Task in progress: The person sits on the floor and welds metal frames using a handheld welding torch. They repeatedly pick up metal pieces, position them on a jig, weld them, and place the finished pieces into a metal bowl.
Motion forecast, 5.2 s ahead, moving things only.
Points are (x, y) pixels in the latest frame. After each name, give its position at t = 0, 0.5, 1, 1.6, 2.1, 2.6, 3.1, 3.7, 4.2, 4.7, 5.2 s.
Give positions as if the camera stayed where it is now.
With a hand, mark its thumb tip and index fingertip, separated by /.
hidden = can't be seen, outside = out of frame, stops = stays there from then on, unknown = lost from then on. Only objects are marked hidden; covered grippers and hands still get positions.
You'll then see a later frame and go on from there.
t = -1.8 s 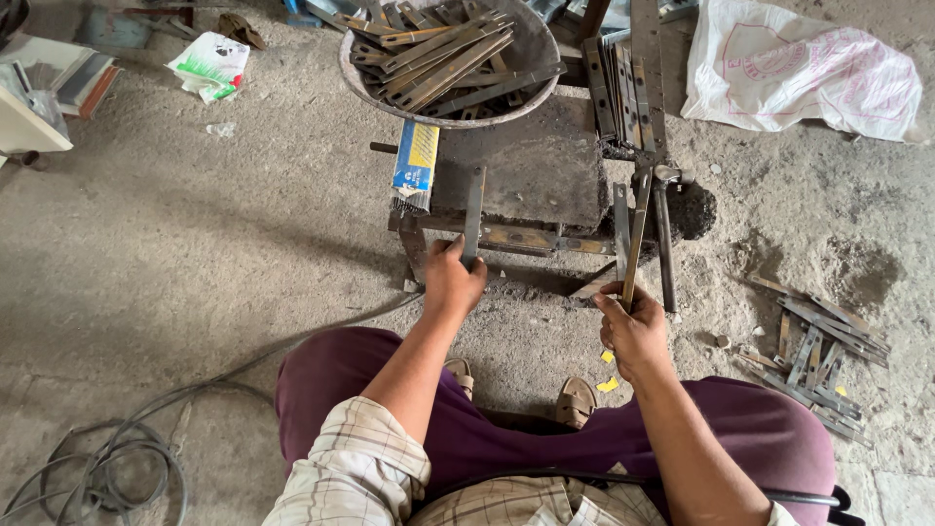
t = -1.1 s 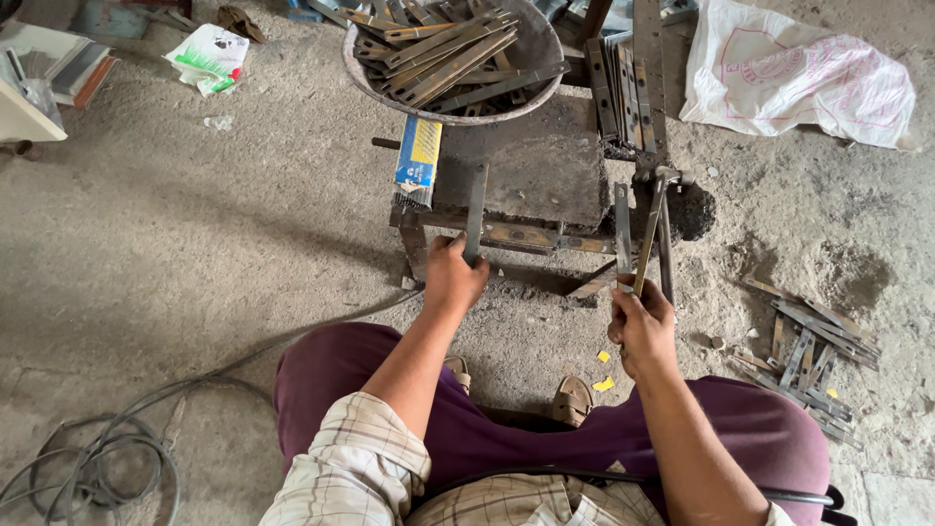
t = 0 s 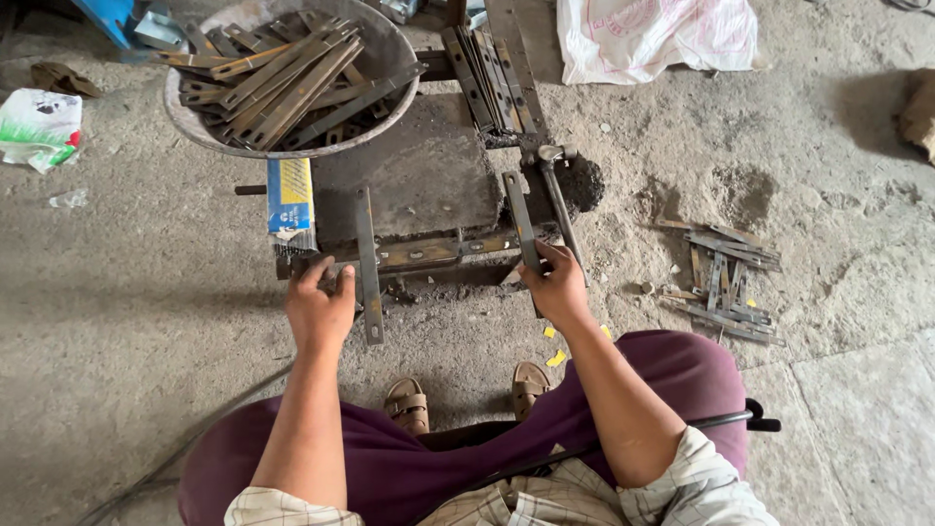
flat steel strip with end holes: (524, 238) (524, 236) (542, 247) stops
dark perforated steel crossbar: hidden hidden hidden hidden hidden hidden (517, 104) (541, 102) (590, 286) (572, 305) (456, 238)
left hand: (349, 270)/(331, 259) (352, 273)/(334, 263) (337, 273)/(323, 262) (490, 184)/(475, 176) (525, 160)/(515, 149) (528, 129)/(522, 130) (534, 146)/(520, 134) (521, 113)/(518, 137) (509, 346)/(512, 353) (541, 338)/(544, 335) (449, 245)/(457, 226)
right hand: (522, 268)/(535, 243) (522, 269)/(533, 244) (561, 259)/(572, 247) (563, 261)/(567, 253) (564, 262)/(562, 257) (567, 258)/(563, 255) (561, 259)/(556, 258) (576, 246)/(567, 242) (655, 216)/(610, 224) (657, 233)/(613, 255) (663, 221)/(636, 239)

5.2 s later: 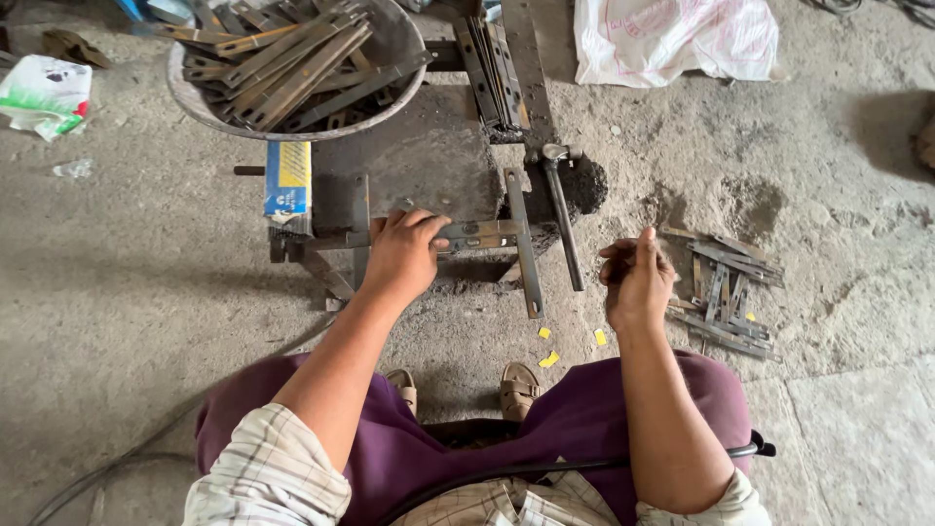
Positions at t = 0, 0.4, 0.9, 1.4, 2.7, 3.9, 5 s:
black welding electrode holder: (760, 446) (760, 446) (760, 446) (760, 446) (760, 446) (812, 335) (601, 303)
left hand: (434, 242)/(445, 224) (444, 249)/(450, 235) (446, 248)/(452, 237) (448, 256)/(450, 219) (367, 244)/(391, 205) (425, 261)/(428, 228) (434, 275)/(432, 226)
right hand: (653, 231)/(624, 248) (635, 231)/(613, 248) (626, 233)/(604, 248) (616, 236)/(607, 240) (501, 256)/(489, 205) (861, 372)/(799, 347) (557, 322)/(595, 299)

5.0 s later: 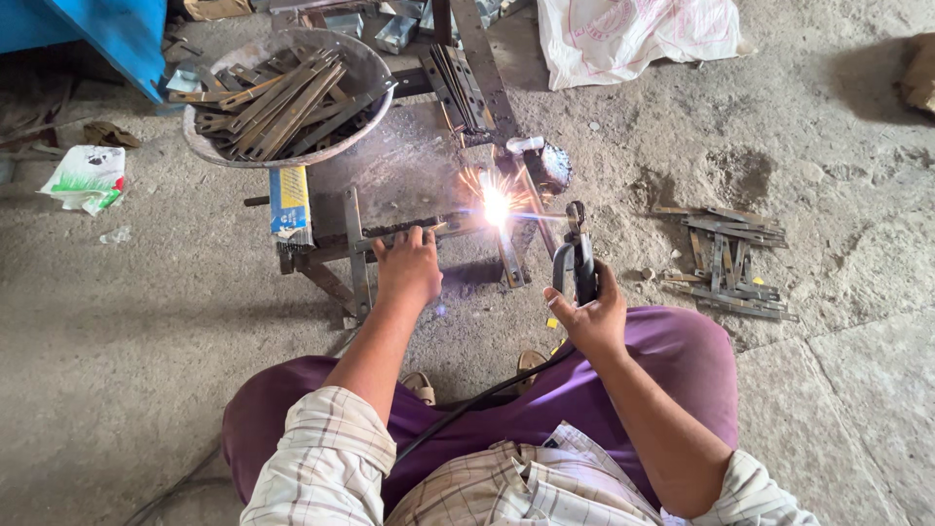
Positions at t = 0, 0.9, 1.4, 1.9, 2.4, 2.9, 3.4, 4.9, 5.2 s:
black welding electrode holder: (579, 263) (576, 260) (574, 262) (571, 262) (471, 279) (324, 336) (310, 324) stops
left hand: (434, 272)/(426, 229) (436, 268)/(423, 226) (425, 262)/(423, 227) (431, 269)/(421, 229) (437, 280)/(428, 228) (451, 274)/(441, 229) (442, 277)/(451, 232) (406, 282)/(426, 236) (400, 282)/(419, 236)
right hand: (547, 292)/(581, 268) (548, 291)/(579, 266) (545, 292)/(578, 271) (546, 293)/(576, 271) (490, 297)/(502, 248) (362, 359)/(345, 328) (360, 342)/(340, 315) (355, 336)/(338, 303) (349, 333)/(331, 302)

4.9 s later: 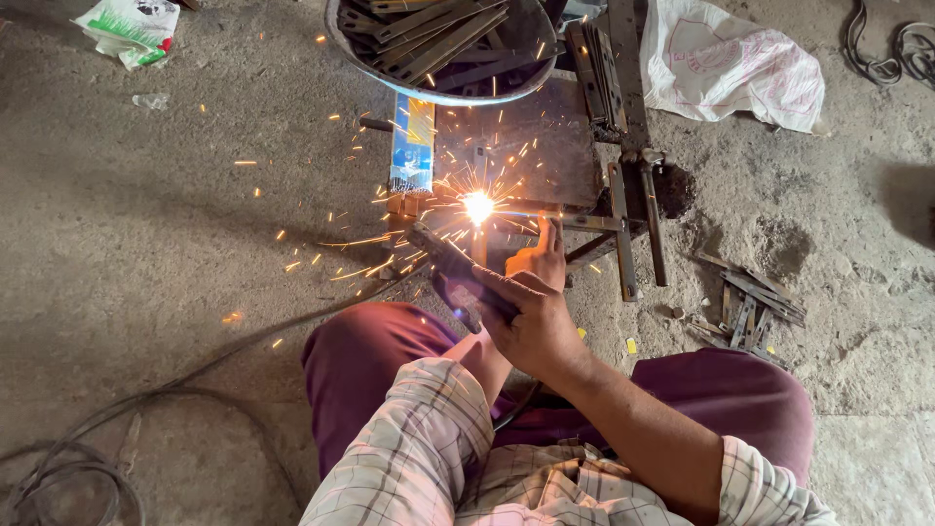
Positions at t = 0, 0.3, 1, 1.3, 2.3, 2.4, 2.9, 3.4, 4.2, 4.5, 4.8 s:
flat steel strip with end holes: (479, 234) (479, 234) (479, 234) (479, 234) (547, 250) (543, 255) (546, 260) (547, 261) (537, 262) (546, 252) (416, 122)
flat steel strip with end holes: (621, 231) (621, 231) (621, 231) (621, 231) (531, 114) (533, 114) (531, 118) (527, 113) (517, 111) (526, 74) (606, 236)
dark perforated steel crossbar: (549, 218) (545, 218) (524, 222) (505, 222) (519, 159) (519, 161) (519, 160) (522, 152) (515, 154) (528, 159) (515, 178)
black welding electrode holder: (463, 278) (467, 279) (727, 261) (718, 285) (611, 268) (612, 274) (621, 272) (621, 269) (618, 278) (678, 267) (678, 268)
left hand: (509, 261)/(545, 222) (507, 260)/(541, 220) (546, 229)/(543, 218) (520, 221)/(521, 221) (539, 178)/(539, 170) (539, 176)/(539, 170) (541, 179)/(528, 178) (545, 177)/(537, 167) (537, 175)/(531, 165) (550, 183)/(541, 177) (532, 193)/(560, 192)
right hand: (481, 306)/(477, 267) (482, 301)/(478, 264) (766, 275)/(710, 252) (741, 277)/(714, 280) (589, 309)/(639, 253) (592, 309)/(639, 252) (602, 309)/(641, 255) (601, 307)/(639, 255) (601, 307)/(643, 255) (653, 287)/(678, 261) (662, 283)/(680, 257)

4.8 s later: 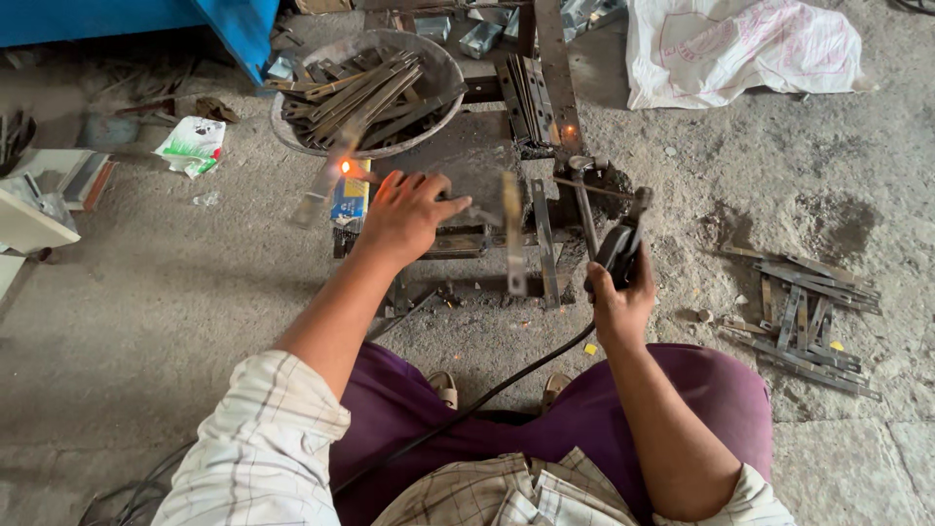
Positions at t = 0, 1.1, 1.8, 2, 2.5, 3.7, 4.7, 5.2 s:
flat steel strip with end holes: (333, 172) (426, 135) (431, 135) (431, 136) (424, 134) (831, 348) stops
flat steel strip with end holes: (513, 234) (476, 265) (474, 271) (477, 273) (477, 261) (853, 273) stops
dark perforated steel crossbar: (427, 199) (441, 162) (442, 161) (442, 159) (436, 156) (854, 315) stops
black welding electrode holder: (619, 250) (533, 269) (533, 265) (533, 265) (553, 264) (831, 465) stops
left hand: (434, 209)/(462, 203) (472, 206)/(467, 206) (475, 204)/(473, 203) (474, 205)/(471, 203) (470, 207)/(463, 204) (680, 313)/(659, 306) (558, 318)/(566, 307) (537, 311)/(545, 273)
right hand: (590, 268)/(619, 238) (513, 308)/(550, 248) (515, 309)/(552, 248) (515, 307)/(550, 248) (525, 292)/(549, 246) (894, 501)/(864, 520) (435, 168)/(440, 152) (404, 133)/(367, 122)

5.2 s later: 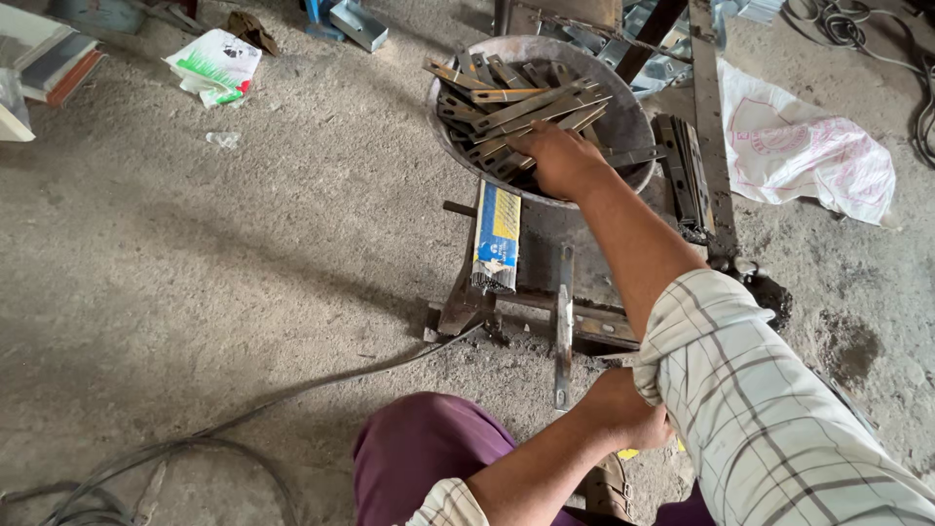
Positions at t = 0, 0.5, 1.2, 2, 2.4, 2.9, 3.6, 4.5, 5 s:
flat steel strip with end holes: hidden (534, 160) (665, 341) (544, 279) (529, 287) (527, 288) (524, 299) (529, 286) (525, 287)
flat steel strip with end holes: hidden hidden (688, 304) (701, 343) (709, 337) (698, 334) (734, 333) (696, 329) (673, 324)
left hand: (679, 417)/(695, 380) (681, 412)/(677, 395) (661, 391)/(644, 363) (549, 324)/(532, 296) (530, 324)/(517, 296) (526, 322)/(513, 291) (523, 297)/(493, 277) (533, 317)/(519, 287) (531, 307)/(506, 287)
right hand: (550, 169)/(509, 141) (569, 156)/(539, 135) (687, 307)/(679, 302) (713, 372)/(689, 358) (690, 367)/(685, 351) (680, 369)/(676, 353) (725, 361)/(713, 341) (686, 359)/(695, 348) (665, 351)/(674, 342)

